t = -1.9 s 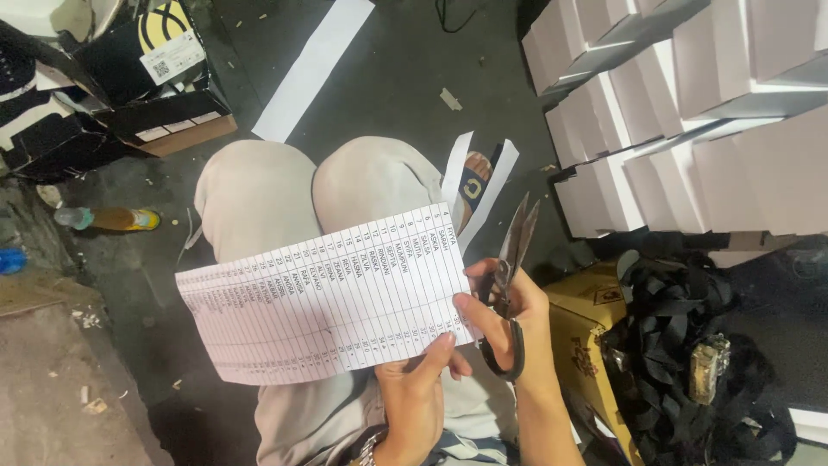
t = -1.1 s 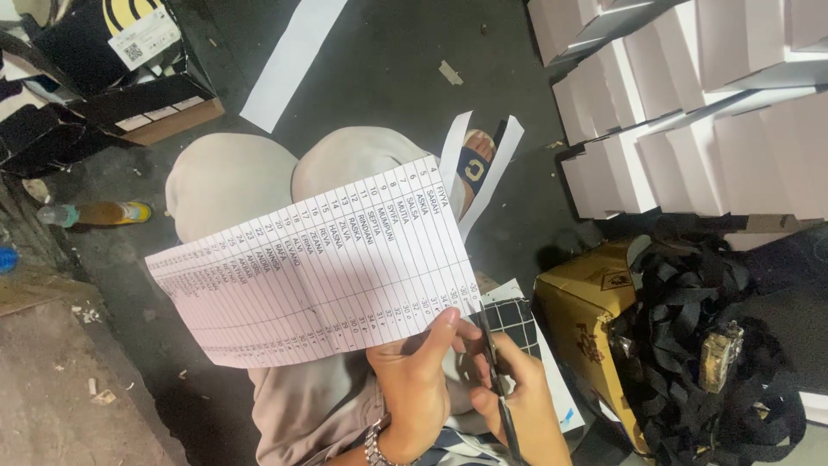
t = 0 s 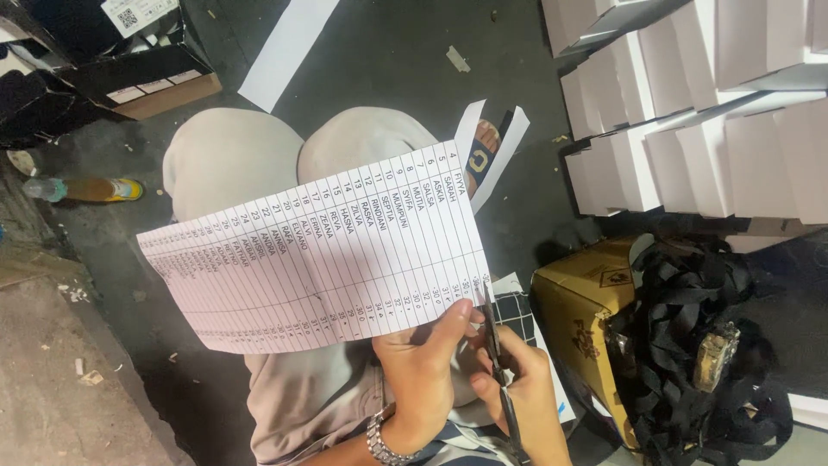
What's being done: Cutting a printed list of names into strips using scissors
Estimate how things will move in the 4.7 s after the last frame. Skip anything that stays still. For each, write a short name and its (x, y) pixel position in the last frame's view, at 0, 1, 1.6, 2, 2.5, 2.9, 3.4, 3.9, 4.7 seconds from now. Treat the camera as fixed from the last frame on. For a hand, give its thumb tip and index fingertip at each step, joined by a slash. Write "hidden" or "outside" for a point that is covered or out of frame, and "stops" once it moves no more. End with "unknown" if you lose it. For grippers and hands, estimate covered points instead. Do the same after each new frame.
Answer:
black-handled scissors: (495, 349) (498, 348) (495, 342) (494, 337) (493, 335) (493, 331) (491, 327) (489, 322) (489, 319)
right hand: (476, 381)/(480, 363) (473, 379)/(482, 364) (478, 376)/(482, 359) (473, 369)/(481, 358) (474, 368)/(484, 358) (471, 359)/(477, 349) (467, 356)/(481, 351) (464, 345)/(480, 349) (460, 342)/(472, 336)

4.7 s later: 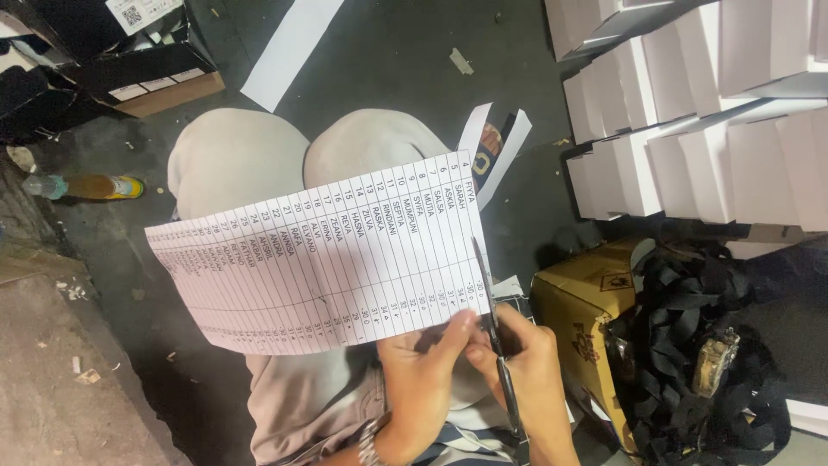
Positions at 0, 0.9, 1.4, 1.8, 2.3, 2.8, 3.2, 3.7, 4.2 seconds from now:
printed name list sheet: (325, 259) (327, 256) (325, 248) (325, 245) stops
black-handled scissors: (493, 324) (494, 310) (496, 299) (495, 297) (495, 294) (495, 289) (496, 287) (495, 278) (494, 275)
left hand: (468, 319)/(469, 324) (451, 202)/(396, 169) (455, 195)/(389, 162) (452, 193)/(384, 144) (450, 190)/(386, 140) (451, 189)/(386, 147) (452, 187)/(387, 150) (455, 190)/(386, 144) (453, 189)/(386, 142)
right hand: (464, 346)/(476, 340) (463, 332)/(483, 330) (469, 316)/(490, 320) (467, 316)/(486, 321) (465, 313)/(492, 321) (469, 307)/(471, 296) (466, 307)/(480, 302) (465, 299)/(464, 272) (464, 296)/(463, 277)

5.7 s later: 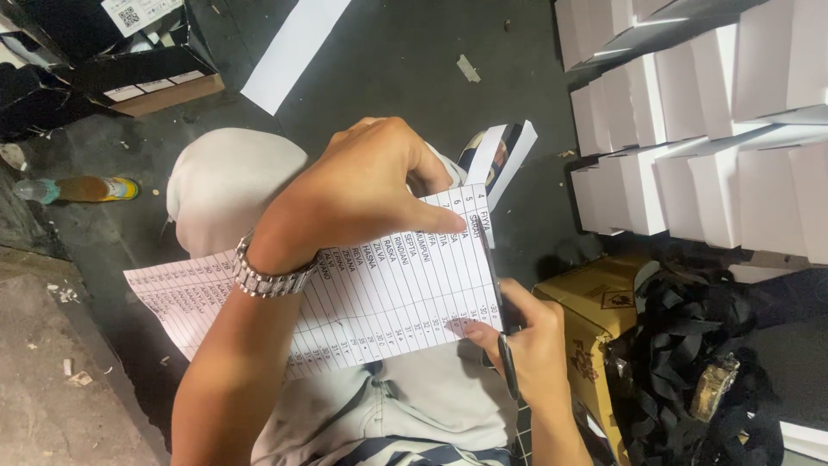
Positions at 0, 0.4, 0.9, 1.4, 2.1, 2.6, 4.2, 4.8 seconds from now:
printed name list sheet: (330, 285) (331, 283) (331, 283) (329, 284) (327, 284) (325, 284) (322, 292) (373, 273)
black-handled scissors: (497, 300) (497, 297) (496, 294) (496, 287) (496, 280) (497, 278) (505, 285) (543, 261)
thin paper name strip: hidden hidden hidden hidden hidden (496, 226) (489, 207) (91, 124)
left hand: (464, 228)/(393, 190) (461, 228)/(407, 223) (464, 228)/(397, 202) (463, 228)/(395, 198) (465, 230)/(393, 184) (465, 231)/(397, 208) (479, 169)/(479, 189) (31, 150)/(52, 158)
right hand: (467, 326)/(466, 301) (455, 315)/(468, 292) (458, 316)/(463, 287) (458, 306)/(468, 282) (451, 300)/(465, 269) (447, 303)/(472, 276) (461, 307)/(482, 277) (540, 281)/(524, 255)

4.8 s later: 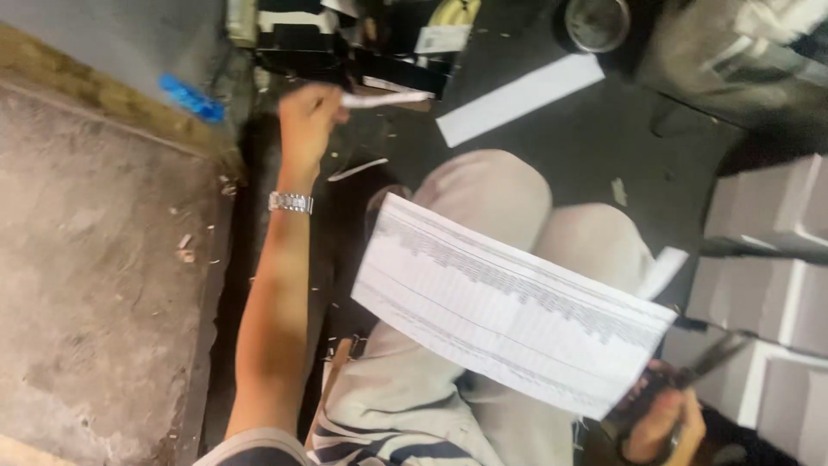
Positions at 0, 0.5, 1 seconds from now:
printed name list sheet: (505, 308) (489, 307) (470, 305)
black-handled scissors: (679, 379) (667, 379) (654, 379)
thin paper name strip: (386, 98) (351, 190) (398, 199)
left hand: (343, 96)/(347, 106) (312, 193)/(315, 200) (548, 458)/(551, 439)

